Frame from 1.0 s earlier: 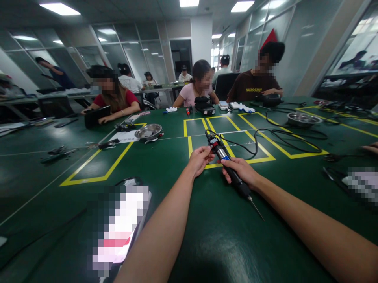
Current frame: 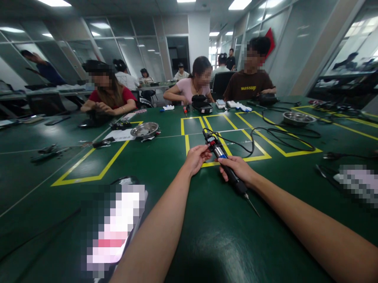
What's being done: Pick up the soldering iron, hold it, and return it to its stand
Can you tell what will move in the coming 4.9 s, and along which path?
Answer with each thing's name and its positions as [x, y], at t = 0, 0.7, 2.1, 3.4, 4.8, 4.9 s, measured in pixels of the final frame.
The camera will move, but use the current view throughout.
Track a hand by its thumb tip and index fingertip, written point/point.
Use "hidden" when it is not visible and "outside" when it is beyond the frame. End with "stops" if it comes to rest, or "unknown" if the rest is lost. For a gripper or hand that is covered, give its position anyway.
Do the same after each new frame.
black corded soldering iron / electric driver with blue ring: [226, 167] hidden [272, 137] [230, 153] [223, 165] [223, 164]

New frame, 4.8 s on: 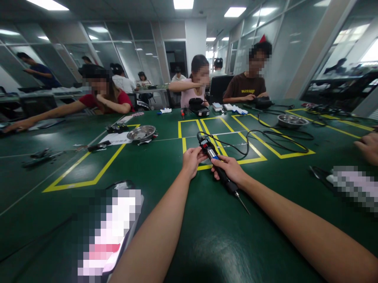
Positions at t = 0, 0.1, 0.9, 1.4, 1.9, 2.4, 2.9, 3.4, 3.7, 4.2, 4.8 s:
black corded soldering iron / electric driver with blue ring: [219, 167] [218, 166] [220, 166] [220, 167] [220, 167] [222, 166] [264, 142] [268, 138] [268, 139] [218, 159] [219, 164]
left hand: [201, 147]/[199, 150] [201, 147]/[199, 149] [202, 147]/[201, 150] [202, 148]/[200, 151] [202, 148]/[204, 146] [205, 147]/[206, 148] [207, 153]/[205, 150] [206, 154]/[206, 151] [206, 151]/[204, 151] [198, 144]/[200, 148] [202, 147]/[200, 150]
right hand: [212, 160]/[211, 159] [212, 160]/[211, 159] [215, 159]/[212, 159] [214, 160]/[213, 160] [214, 160]/[213, 160] [216, 160]/[215, 159] [253, 144]/[257, 143] [264, 142]/[262, 141] [262, 145]/[262, 142] [211, 156]/[212, 155] [214, 159]/[213, 159]

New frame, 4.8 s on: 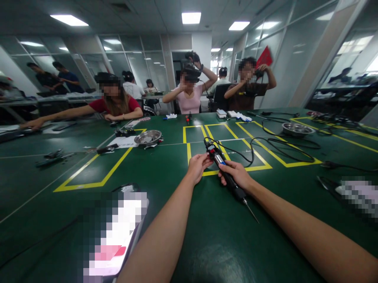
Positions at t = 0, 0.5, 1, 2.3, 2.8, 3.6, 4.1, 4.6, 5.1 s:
black corded soldering iron / electric driver with blue ring: [226, 171] [226, 172] [228, 169] [277, 149] [223, 168] [225, 173] [225, 172] [223, 172] [281, 153]
right hand: [220, 166]/[219, 166] [221, 165]/[221, 167] [223, 164]/[222, 165] [268, 155]/[269, 152] [217, 163]/[218, 163] [219, 167]/[218, 168] [219, 168]/[219, 170] [218, 168]/[219, 169] [270, 154]/[276, 153]

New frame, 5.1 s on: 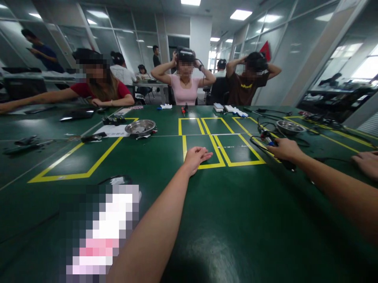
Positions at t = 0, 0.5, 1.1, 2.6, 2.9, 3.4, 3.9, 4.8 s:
black corded soldering iron / electric driver with blue ring: [276, 149] [273, 151] [229, 158] [224, 166] stops
right hand: [265, 149]/[271, 149] [270, 153]/[267, 149] [223, 153]/[223, 152] [219, 160]/[217, 162] [218, 161]/[216, 161] [218, 163]/[217, 165] [221, 157]/[216, 160] [226, 156]/[221, 151]

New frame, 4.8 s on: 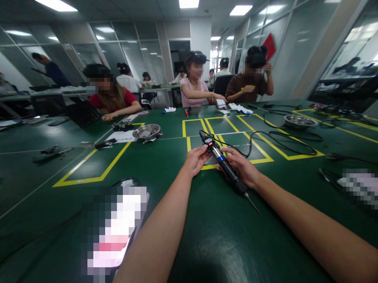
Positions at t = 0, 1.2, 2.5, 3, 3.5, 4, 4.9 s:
black corded soldering iron / electric driver with blue ring: [224, 164] [227, 167] hidden [285, 138] [287, 140] [240, 150] [224, 164]
right hand: [228, 156]/[223, 151] [221, 161]/[218, 163] unknown

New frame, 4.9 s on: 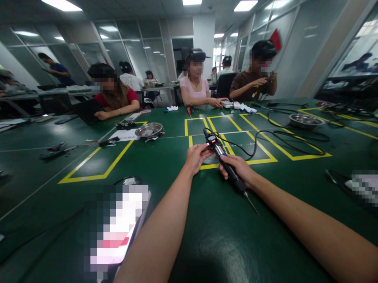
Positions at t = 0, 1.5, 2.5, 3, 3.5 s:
left hand: [207, 145]/[205, 148] [208, 146]/[208, 147] [208, 147]/[208, 147] [209, 147]/[210, 146] [212, 147]/[213, 148]

